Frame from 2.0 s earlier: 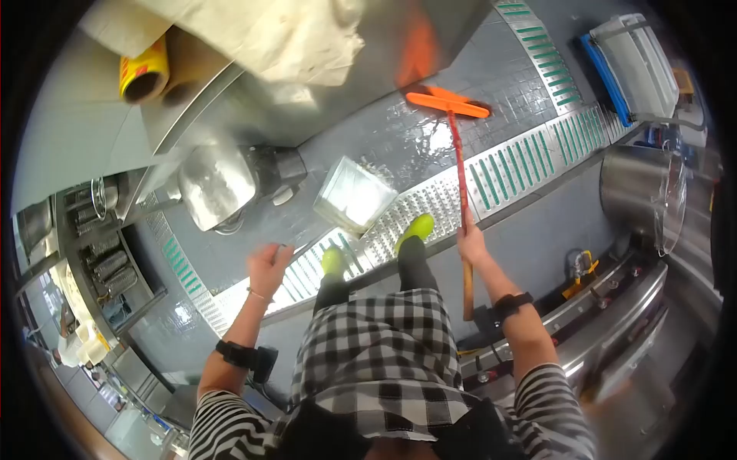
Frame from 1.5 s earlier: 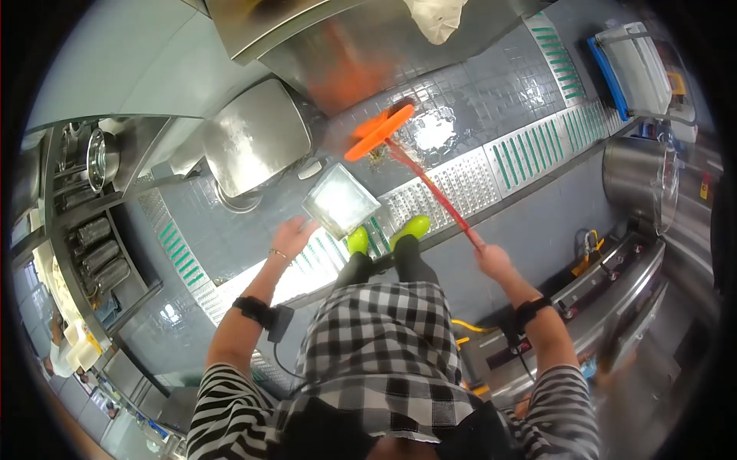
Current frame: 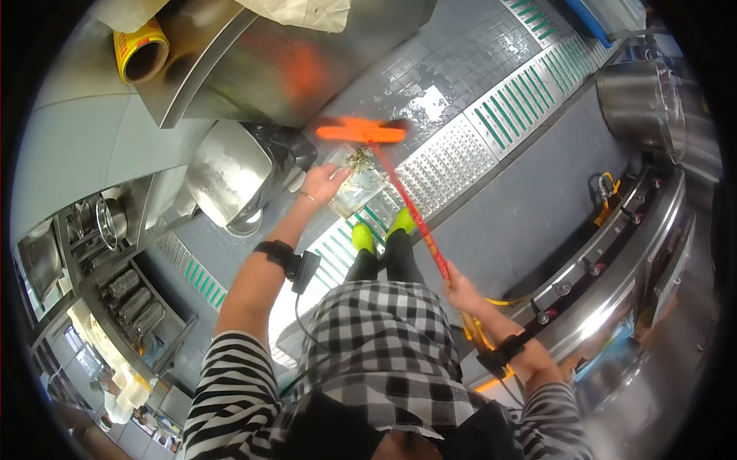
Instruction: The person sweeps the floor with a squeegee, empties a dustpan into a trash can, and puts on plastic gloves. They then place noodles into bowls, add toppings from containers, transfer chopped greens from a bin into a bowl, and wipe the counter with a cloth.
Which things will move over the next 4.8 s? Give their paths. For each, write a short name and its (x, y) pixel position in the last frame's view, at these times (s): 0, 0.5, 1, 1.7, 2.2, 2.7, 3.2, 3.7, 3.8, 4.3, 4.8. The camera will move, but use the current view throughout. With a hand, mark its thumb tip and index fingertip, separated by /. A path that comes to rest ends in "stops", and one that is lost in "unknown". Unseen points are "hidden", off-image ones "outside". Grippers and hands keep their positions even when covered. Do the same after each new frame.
orange broom with red handle: (385, 163) (414, 184) (352, 225) (355, 257) (418, 224) (370, 234) (314, 281) (368, 196) (365, 157) (344, 122) (346, 114)
long-handled metal dustpan: (356, 185) (342, 189) (309, 214) (294, 222) (293, 254) (272, 264) (252, 263) (250, 270) (248, 276) (218, 285) (217, 268)
left hand: (349, 171)/(334, 172) (337, 215)/(327, 216) (340, 219)/(331, 220) (317, 221)/(311, 222) (286, 262)/(281, 261) (273, 269)/(269, 270) (255, 277)/(254, 269) (227, 316)/(228, 320) (218, 324)/(222, 327) (193, 369)/(204, 376) (193, 382)/(204, 389)
right hand: (447, 283)/(448, 258) (466, 326)/(473, 298) (371, 365)/(382, 338) (380, 372)/(390, 350) (409, 334)/(420, 316) (376, 338)/(385, 316) (344, 383)/(341, 370) (388, 225)/(387, 225) (374, 96)/(374, 115) (301, 63)/(309, 67) (277, 150)/(289, 156)

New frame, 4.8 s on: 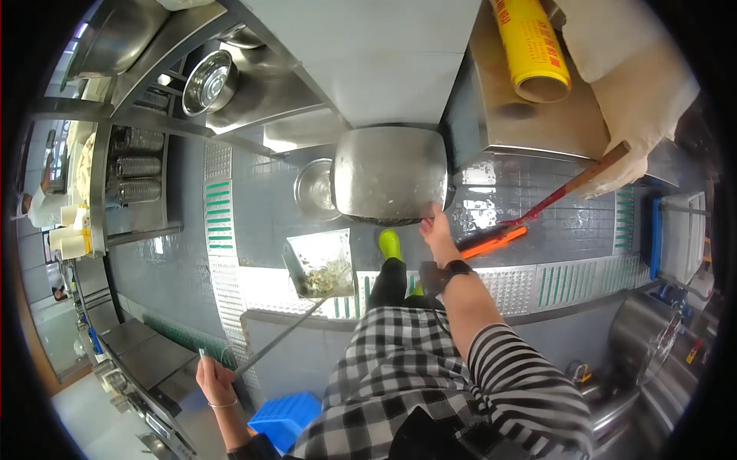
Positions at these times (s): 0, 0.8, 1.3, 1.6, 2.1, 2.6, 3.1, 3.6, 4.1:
orange broom with red handle: (524, 219) (524, 219) (524, 219) (524, 219) (524, 219) (524, 219) (524, 219) (524, 219) (520, 234)
long-handled metal dustpan: (320, 264) (287, 334) (297, 413) (305, 427) (293, 371) (360, 195) (368, 191) (423, 270) (546, 324)
steel trash can lid: (389, 172) (377, 151) (357, 138) stops
left hand: (203, 355)/(213, 369) (144, 422)/(156, 423) (80, 339)/(103, 322) unknown
right hand: (434, 202)/(431, 209) (450, 139)/(439, 147) (460, 137)/(451, 144) outside/(202, 113) unknown

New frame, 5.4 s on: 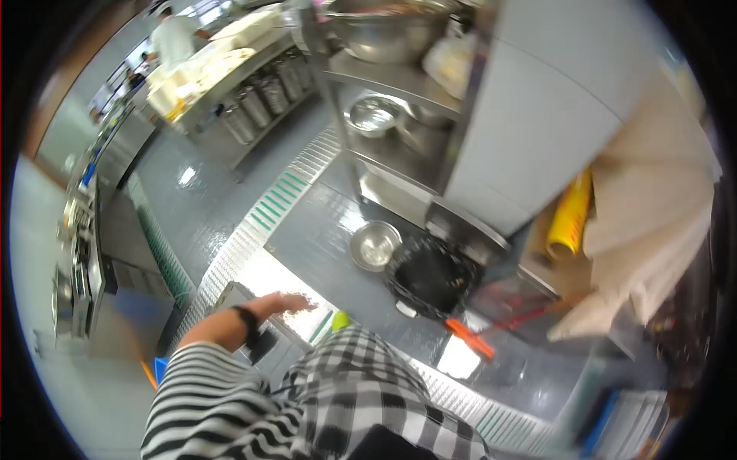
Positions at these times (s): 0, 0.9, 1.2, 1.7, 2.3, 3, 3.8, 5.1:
left hand: (319, 309)/(313, 307) (232, 294)/(237, 297) (212, 236)/(215, 240) (196, 216)/(198, 220) (173, 122)/(175, 123) (176, 85)/(179, 85) (146, 103)/(146, 102) (120, 149)/(120, 150)
right hand: (425, 423)/(425, 420) (359, 235)/(364, 232) (330, 168)/(339, 168) (208, 91)/(210, 93) (187, 83)/(187, 77) (177, 82)/(179, 81) (179, 69)/(179, 70) (117, 138)/(115, 139)

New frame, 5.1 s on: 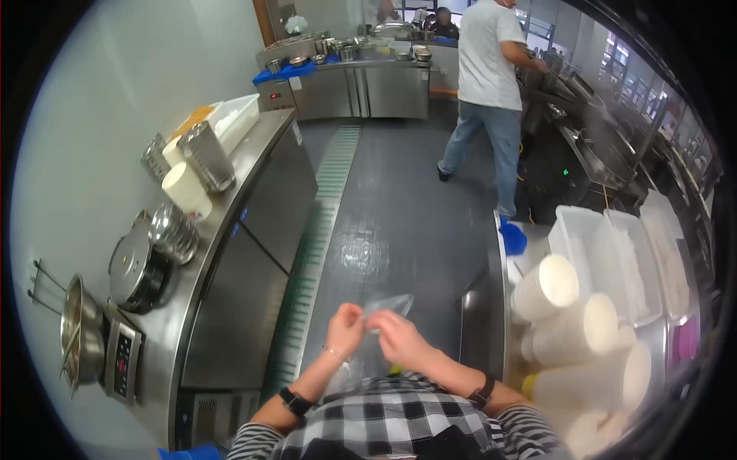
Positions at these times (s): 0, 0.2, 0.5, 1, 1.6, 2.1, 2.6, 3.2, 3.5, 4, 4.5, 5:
left hand: (362, 317)/(358, 313) (360, 258)/(357, 257) (358, 198)/(355, 194) (382, 127)/(381, 126) (384, 81)/(381, 82) (375, 54)/(373, 55) (374, 41)/(374, 39) (378, 42)/(377, 43) (383, 43)/(380, 44) (381, 40)/(381, 41) (383, 42)/(385, 42) (377, 35)/(385, 38)
right hand: (382, 332)/(372, 325) (367, 278)/(359, 271) (358, 170)/(351, 173) (368, 136)/(364, 131) (381, 73)/(374, 82) (378, 48)/(369, 50) (388, 44)/(388, 45) (389, 38)/(390, 40) (383, 38)/(385, 39) (390, 36)/(390, 37) (378, 34)/(379, 35) (376, 37)/(376, 38)

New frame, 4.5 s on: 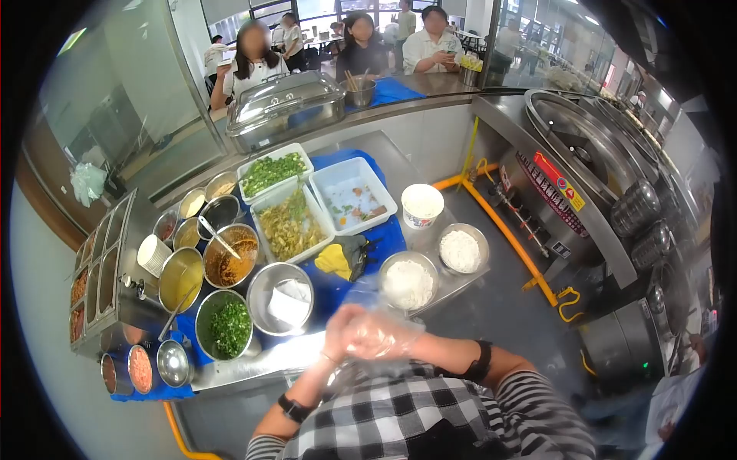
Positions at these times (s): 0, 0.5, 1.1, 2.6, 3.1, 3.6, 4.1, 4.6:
wide paper bowl of noodles: hidden hidden hidden (400, 217) (401, 228) (386, 210) (307, 304) (287, 351)
small paper bowl of noodles: (421, 206) (421, 206) (421, 206) (421, 206) (421, 206) (421, 206) (422, 207) (415, 225)
left hand: (360, 324)/(366, 315) (312, 293)/(344, 281) (365, 310)/(365, 299) (341, 308)/(345, 312) (386, 241)/(381, 247) (372, 230)/(372, 229) (288, 343)/(282, 324) (281, 384)/(281, 368)
right hand: (350, 345)/(353, 344) (343, 358)/(346, 357) (322, 323)/(329, 315) (418, 301)/(415, 309) (436, 301)/(434, 312) (445, 249)/(442, 257) (438, 212)/(443, 210) (426, 218)/(429, 216)

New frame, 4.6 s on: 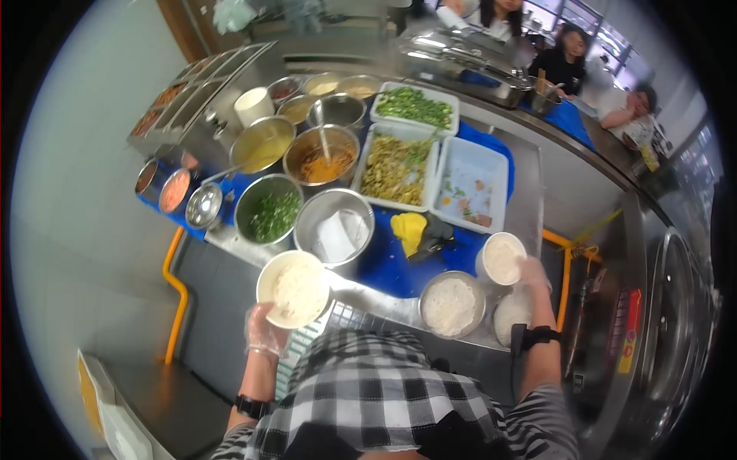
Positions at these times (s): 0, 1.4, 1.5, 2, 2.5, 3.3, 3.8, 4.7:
wide paper bowl of noodles: (293, 290) (218, 194) (229, 184) (274, 196) (232, 225) (193, 231) (136, 200) (118, 151)
small paper bowl of noodles: (502, 259) (468, 236) (468, 236) (468, 236) (484, 255) (354, 244) hidden hidden
small metal ladle: hidden (345, 125) (345, 125) (345, 125) (345, 125) (345, 125) (222, 139) (216, 103)
handful of chopped greens: hidden (232, 184) (241, 196) (294, 217) (248, 237) (217, 241) (158, 210) (139, 158)
left hand: (268, 305)/(282, 288) (213, 217)/(218, 208) (226, 207)/(233, 199) (258, 213)/(268, 202) (214, 242)/(226, 239) (189, 253)/(197, 249) (139, 222)/(145, 217) (124, 168)/(132, 163)
right hand: (516, 262)/(520, 262) (231, 189)/(231, 182) (248, 195)/(245, 190) (493, 228)/(500, 221) (515, 254)/(518, 260) (397, 229)/(404, 228) (169, 139)/(172, 129) (174, 101)/(181, 103)

